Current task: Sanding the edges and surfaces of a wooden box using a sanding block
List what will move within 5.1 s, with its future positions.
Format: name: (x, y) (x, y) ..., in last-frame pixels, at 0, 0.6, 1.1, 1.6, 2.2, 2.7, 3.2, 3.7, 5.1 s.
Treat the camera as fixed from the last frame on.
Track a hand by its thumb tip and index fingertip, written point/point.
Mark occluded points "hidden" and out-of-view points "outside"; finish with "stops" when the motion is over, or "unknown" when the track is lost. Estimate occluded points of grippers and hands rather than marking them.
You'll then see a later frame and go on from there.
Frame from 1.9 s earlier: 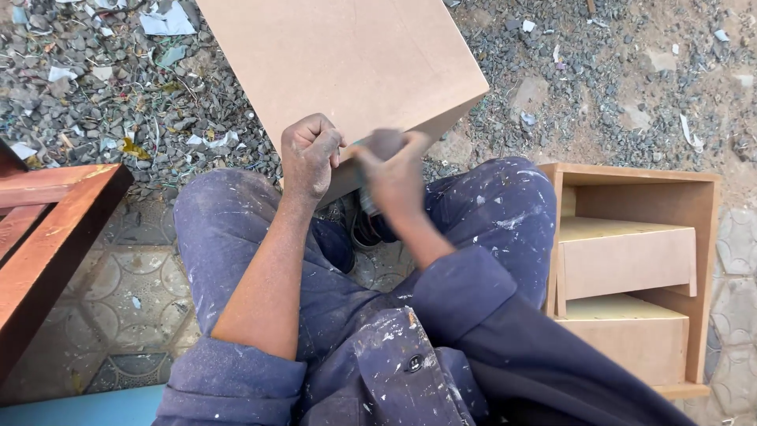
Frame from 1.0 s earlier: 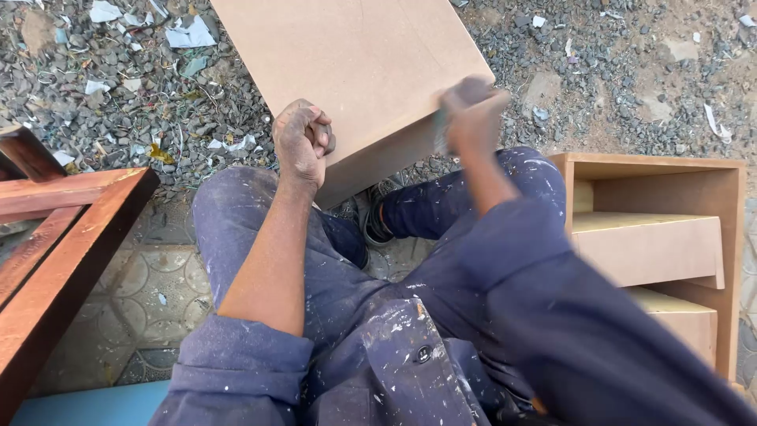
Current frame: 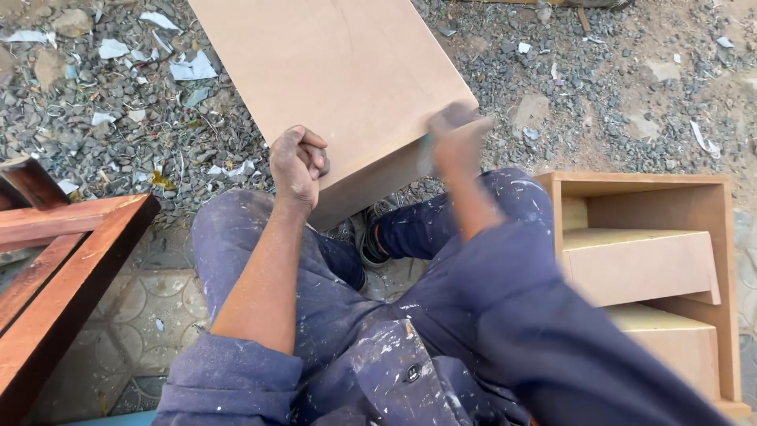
open wooden box: (337, 89) (341, 89) (347, 90) (343, 102) (343, 102) (343, 102) (342, 95) (343, 98) (346, 104)
teal sanding block with sandpaper: (447, 133) (429, 159) (346, 239) (495, 137) (496, 136) (474, 145) (428, 154) (403, 167) (382, 163)
left hand: (299, 132)/(322, 142) (300, 127)/(322, 137) (299, 129)/(316, 137) (329, 135)/(335, 144) (352, 221)/(331, 172) (377, 227)/(367, 175) (301, 173)/(310, 180) (299, 166)/(302, 171) (301, 164)/(303, 170)
right hand: (433, 120)/(472, 121) (408, 161)/(437, 124) (338, 267)/(336, 217) (483, 108)/(508, 121) (492, 105)/(506, 116) (465, 117)/(485, 124) (406, 144)/(444, 135) (370, 158)/(418, 148) (358, 160)/(399, 140)

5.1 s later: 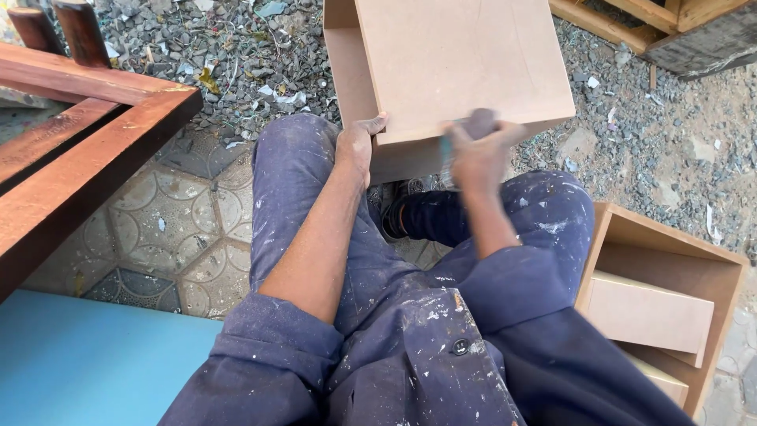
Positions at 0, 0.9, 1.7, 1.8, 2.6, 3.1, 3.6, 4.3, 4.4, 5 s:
open wooden box: (444, 73) (448, 74) (450, 83) (448, 79) (449, 81) (450, 80) (472, 73) stops
teal sanding block with sandpaper: (470, 140) (408, 148) (507, 135) (527, 132) (416, 150) (542, 129) (402, 188) (401, 187) (432, 179) (463, 174)
left hand: (384, 117)/(377, 125) (379, 116)/(375, 122) (379, 118)/(375, 125) (378, 118)/(375, 125) (378, 110)/(378, 124) (383, 108)/(380, 121) (361, 86)/(361, 81) (345, 93)/(353, 91) (367, 100)/(372, 96) (456, 159)/(460, 143)
right hand: (448, 129)/(495, 122) (388, 140)/(436, 129) (484, 123)/(533, 124) (508, 121)/(557, 122) (405, 143)/(438, 130) (521, 115)/(571, 117) (391, 209)/(401, 139) (394, 209)/(397, 137) (420, 201)/(438, 127) (451, 194)/(471, 132)

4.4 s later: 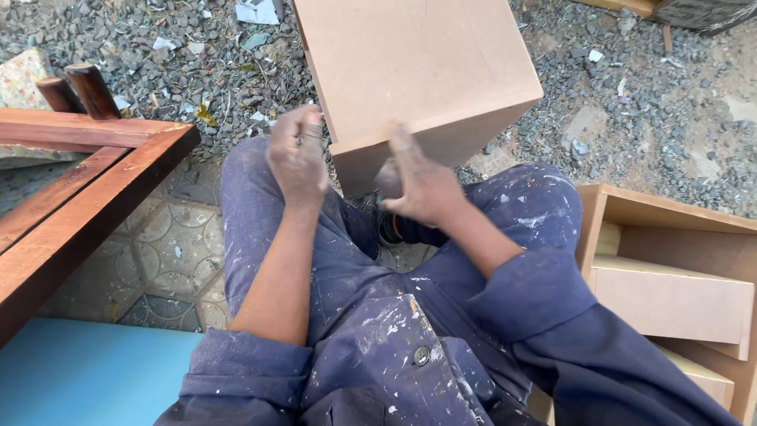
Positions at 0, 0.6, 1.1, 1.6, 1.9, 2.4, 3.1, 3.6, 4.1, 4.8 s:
open wooden box: (414, 77) (414, 77) (414, 77) (414, 77) (404, 73) (400, 69) (409, 78) (411, 75) (422, 63) (454, 46)
teal sanding block with sandpaper: (390, 181) (424, 172) (413, 187) (402, 202) (397, 200) (398, 198) (455, 166) (431, 175) (446, 173) (516, 144)
left hand: (306, 113)/(313, 109) (409, 158)/(411, 141) (423, 172)/(411, 144) (366, 152)/(334, 130) (354, 150)/(346, 149) (375, 155)/(371, 141) (365, 158)/(343, 138) (373, 153)/(355, 152) (416, 142)/(408, 166) (482, 120)/(490, 131)
right hand: (380, 204)/(391, 129) (413, 194)/(428, 129) (380, 226)/(394, 199) (385, 219)/(394, 158) (379, 217)/(389, 155) (378, 217)/(387, 158) (435, 147)/(472, 123) (406, 164)/(441, 134) (420, 159)/(464, 121) (520, 106)/(526, 86)

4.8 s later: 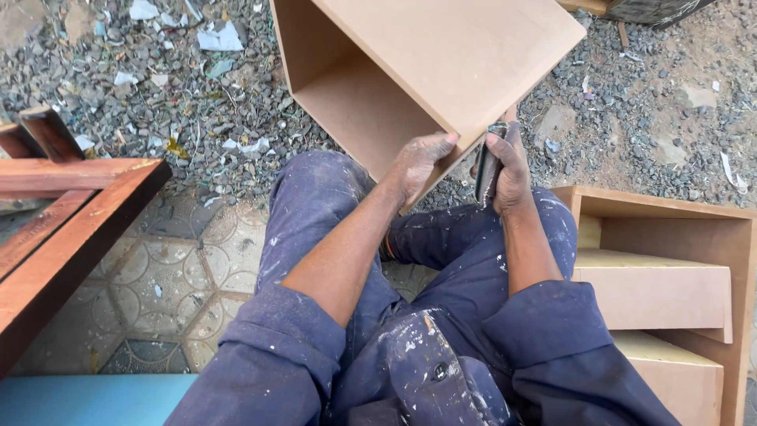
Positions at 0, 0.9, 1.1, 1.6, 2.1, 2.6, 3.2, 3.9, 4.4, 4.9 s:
open wooden box: (420, 71) (430, 60) (427, 58) (426, 68) (421, 73) (421, 82) (441, 87) (435, 100) (400, 101) (380, 82)
teal sanding block with sandpaper: (490, 163) (424, 180) (442, 178) (524, 143) (496, 143) (395, 162) (425, 172) (435, 187) (422, 193) (391, 225)
left hand: (455, 140)/(464, 149) (368, 60)/(362, 68) (372, 57)/(367, 58) (412, 113)/(401, 101) (342, 124)/(351, 129) (318, 155)/(276, 111) (337, 174)/(322, 157) (350, 189)/(335, 176) (346, 200)/(319, 195) (366, 201)/(341, 193)
right hand: (489, 128)/(494, 106) (412, 159)/(418, 133) (439, 154)/(433, 132) (561, 109)/(526, 99) (531, 106)/(506, 107) (408, 123)/(383, 120) (438, 137)/(413, 133) (445, 154)/(419, 150) (421, 166)/(396, 152) (388, 203)/(367, 174)

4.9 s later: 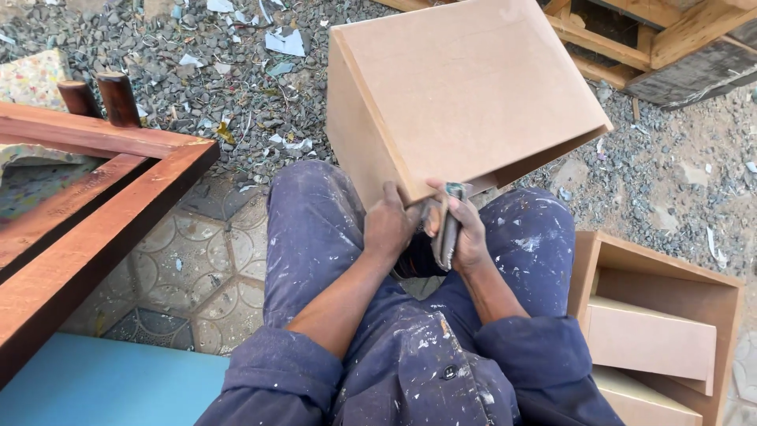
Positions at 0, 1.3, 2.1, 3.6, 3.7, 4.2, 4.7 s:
open wooden box: (459, 101) (463, 112) (461, 127) (466, 129) (466, 131) (464, 124) (464, 112)
teal sanding block with sandpaper: (447, 225) (452, 243) (456, 239) (469, 229) (464, 230) (445, 212) (381, 112)
left hand: (416, 203)/(394, 193) (404, 214)/(379, 200) (409, 221)/(404, 225) (418, 223)/(405, 223) (415, 222)/(404, 217) (371, 150)/(381, 156) (341, 154)/(377, 156)
right hand: (451, 203)/(431, 177) (449, 220)/(452, 219) (467, 222)/(443, 199) (462, 208)/(468, 207) (459, 207)/(466, 206) (422, 213)/(461, 174) (363, 124)/(393, 83)

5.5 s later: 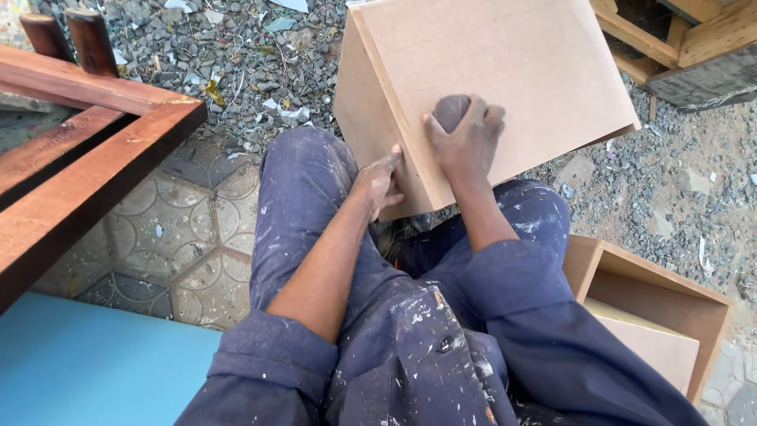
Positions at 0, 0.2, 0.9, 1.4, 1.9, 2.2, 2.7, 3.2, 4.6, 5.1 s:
teal sanding block with sandpaper: (453, 118) (459, 179) (456, 195) (456, 199) (459, 189) (454, 184) (452, 178) (441, 138) (467, 202) (456, 192)
left hand: (397, 145)/(388, 158) (398, 143)/(385, 161) (411, 158)/(381, 155) (418, 163)/(383, 156) (416, 166)/(382, 159) (418, 164)/(382, 159) (416, 164)/(389, 161) (418, 173)/(390, 160) (427, 186)/(392, 164) (429, 186)/(387, 157)
right hand: (424, 120)/(470, 97) (430, 180)/(474, 158) (431, 191)/(476, 167) (430, 192)/(477, 176) (435, 186)/(481, 168) (429, 180)/(474, 158) (426, 177)/(471, 153) (414, 147)/(456, 114) (442, 195)/(487, 176) (432, 190)/(478, 166)

